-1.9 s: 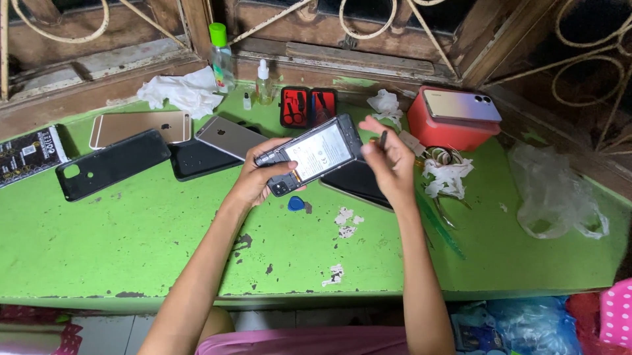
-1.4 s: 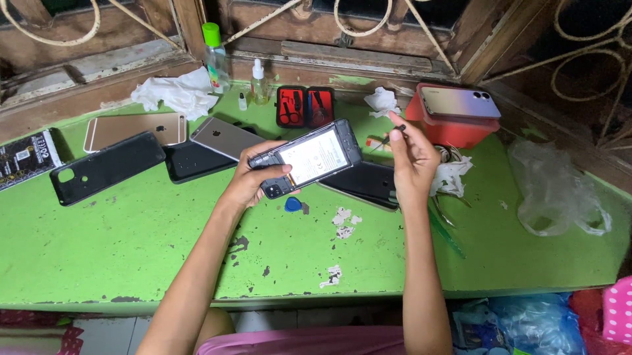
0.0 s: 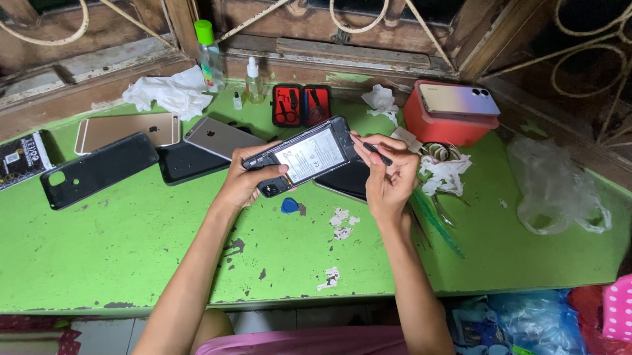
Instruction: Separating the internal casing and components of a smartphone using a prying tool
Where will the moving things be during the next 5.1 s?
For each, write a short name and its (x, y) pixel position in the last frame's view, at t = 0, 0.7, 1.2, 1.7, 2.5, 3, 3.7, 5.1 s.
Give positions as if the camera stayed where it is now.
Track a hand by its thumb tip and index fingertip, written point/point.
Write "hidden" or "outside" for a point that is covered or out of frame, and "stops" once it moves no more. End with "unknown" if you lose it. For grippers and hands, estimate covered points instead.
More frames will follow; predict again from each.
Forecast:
opened black smartphone with exposed battery: (301, 156) (302, 157) (302, 157) (301, 157) (299, 157) (298, 151) (304, 162) (311, 167)
small black screwdriver: (374, 151) (371, 154) (369, 156) (368, 162) (366, 160) (365, 158) (369, 168) (373, 151)
left hand: (291, 171)/(286, 142) (292, 171)/(286, 142) (292, 171)/(286, 142) (293, 171)/(286, 142) (296, 175)/(289, 146) (292, 170)/(285, 141) (299, 178)/(293, 148) (275, 143)/(279, 154)
right hand: (376, 153)/(380, 147) (367, 155)/(374, 151) (365, 154)/(372, 150) (359, 156)/(367, 149) (354, 151)/(356, 147) (359, 150)/(357, 138) (354, 146)/(359, 153) (368, 143)/(369, 138)

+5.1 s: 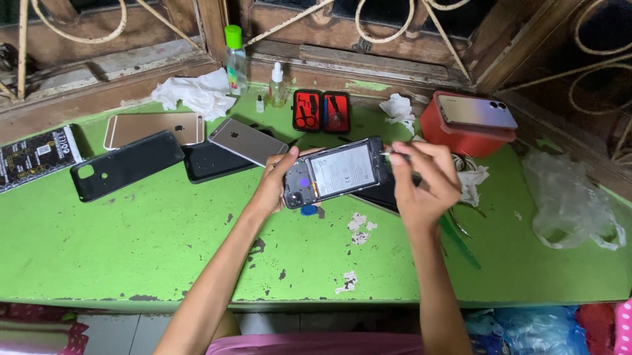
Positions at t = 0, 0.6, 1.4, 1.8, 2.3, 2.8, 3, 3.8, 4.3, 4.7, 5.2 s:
opened black smartphone with exposed battery: (334, 172) (335, 171) (338, 176) (335, 178) (315, 147) (311, 144) (311, 144) (310, 143) (308, 143) (304, 140) (292, 135)
small black screwdriver: (400, 158) (335, 173) (336, 169) (323, 184) (348, 176) (347, 183) (336, 188) (322, 194) (318, 192) (317, 189) (321, 185)
left hand: (303, 146)/(301, 157) (295, 143)/(323, 151) (306, 167)/(329, 157) (310, 173)/(327, 160) (302, 164)/(297, 146) (301, 159)/(299, 125) (303, 160)/(300, 126) (304, 158)/(300, 125) (302, 151)/(298, 124) (293, 145)/(289, 123) (286, 140)/(285, 126)
right hand: (395, 150)/(397, 145) (336, 170)/(331, 169) (341, 168)/(334, 168) (323, 181)/(319, 182) (350, 170)/(350, 173) (338, 178)/(340, 181) (329, 188)/(327, 188) (317, 196)/(317, 195) (318, 196)/(312, 195) (321, 192)/(314, 190) (324, 189)/(319, 186)

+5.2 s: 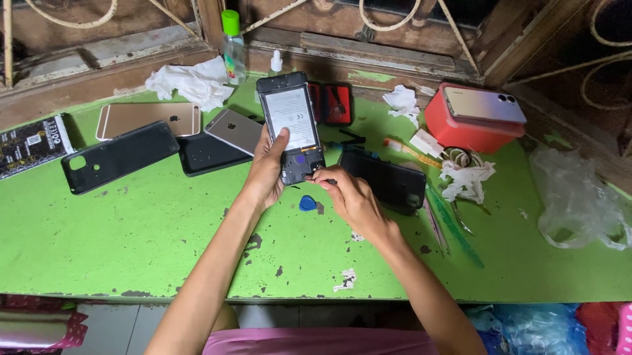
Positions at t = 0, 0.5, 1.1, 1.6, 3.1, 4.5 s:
small black screwdriver: (320, 179) (317, 182) (317, 186) (317, 189) (311, 189) (312, 183)
right hand: (323, 184)/(319, 181) (322, 189)/(316, 185) (321, 190)/(314, 187) (319, 195)/(313, 190) (315, 193)/(304, 188) (313, 187)/(318, 160)

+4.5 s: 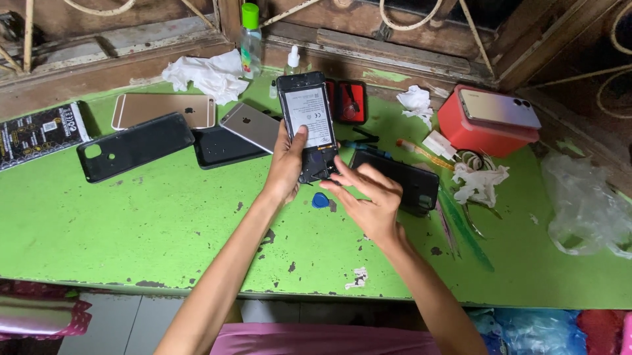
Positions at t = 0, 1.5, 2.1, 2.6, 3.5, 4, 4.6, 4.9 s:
left hand: (294, 130)/(292, 118) (304, 133)/(305, 121) (301, 133)/(302, 122) (304, 132)/(306, 120) (300, 131)/(302, 121) (300, 132)/(297, 119) stops
right hand: (328, 184)/(336, 157) (337, 181)/(333, 175) (338, 178)/(334, 176) (334, 181)/(334, 184) (326, 186)/(329, 183) (336, 180)/(336, 159) (335, 180)/(338, 158) (336, 178)/(334, 175)

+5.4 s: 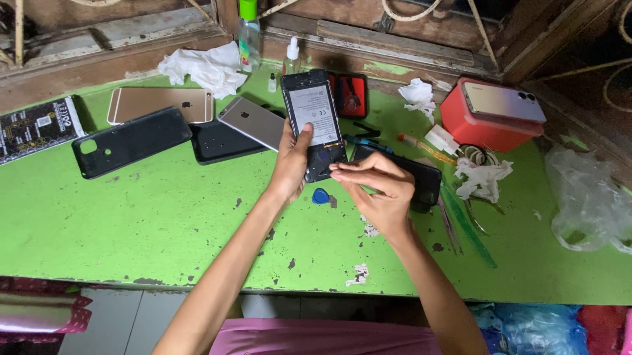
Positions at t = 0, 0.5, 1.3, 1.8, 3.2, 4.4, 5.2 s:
opened black smartphone with exposed battery: (314, 124) (312, 124) (314, 122) (310, 119) (318, 126) (305, 124) (281, 117)
small black screwdriver: (337, 170) (338, 166) (363, 158) (361, 160) (320, 142) (401, 125) (396, 140)
left hand: (300, 127)/(299, 115) (304, 124)/(304, 112) (301, 126)/(299, 113) (300, 127)/(293, 110) (335, 140)/(331, 130) (303, 126)/(273, 85) (272, 126)/(263, 114)
right hand: (340, 173)/(337, 176) (326, 184)/(330, 171) (373, 159)/(381, 146) (363, 162)/(366, 154) (357, 181)/(350, 189) (401, 134)/(407, 131) (400, 148)/(394, 140)

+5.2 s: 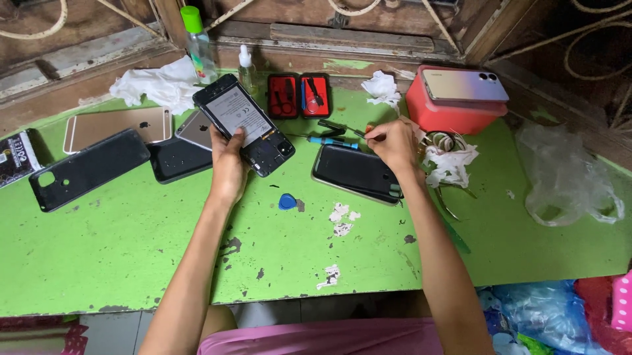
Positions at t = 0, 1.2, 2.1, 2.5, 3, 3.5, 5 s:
opened black smartphone with exposed battery: (244, 125) (248, 126) (264, 130) (266, 127) (263, 124) stops
small black screwdriver: (363, 134) hidden hidden hidden (349, 133) stops
slim dark prying tool: hidden (335, 133) (326, 143) (335, 147) (318, 165) (309, 171) (307, 175)
blue-handled screwdriver: (334, 142) (327, 144) (321, 147) stops
left hand: (235, 135)/(226, 124) (239, 134)/(230, 125) (280, 165)/(251, 121) (290, 175)/(258, 124) (286, 174)/(255, 120) stops
right hand: (370, 142)/(364, 135) (341, 142)/(334, 132) (330, 150)/(340, 132) (333, 150)/(334, 132) (316, 166)/(321, 170) (314, 172)/(317, 176) (313, 176)/(312, 180)

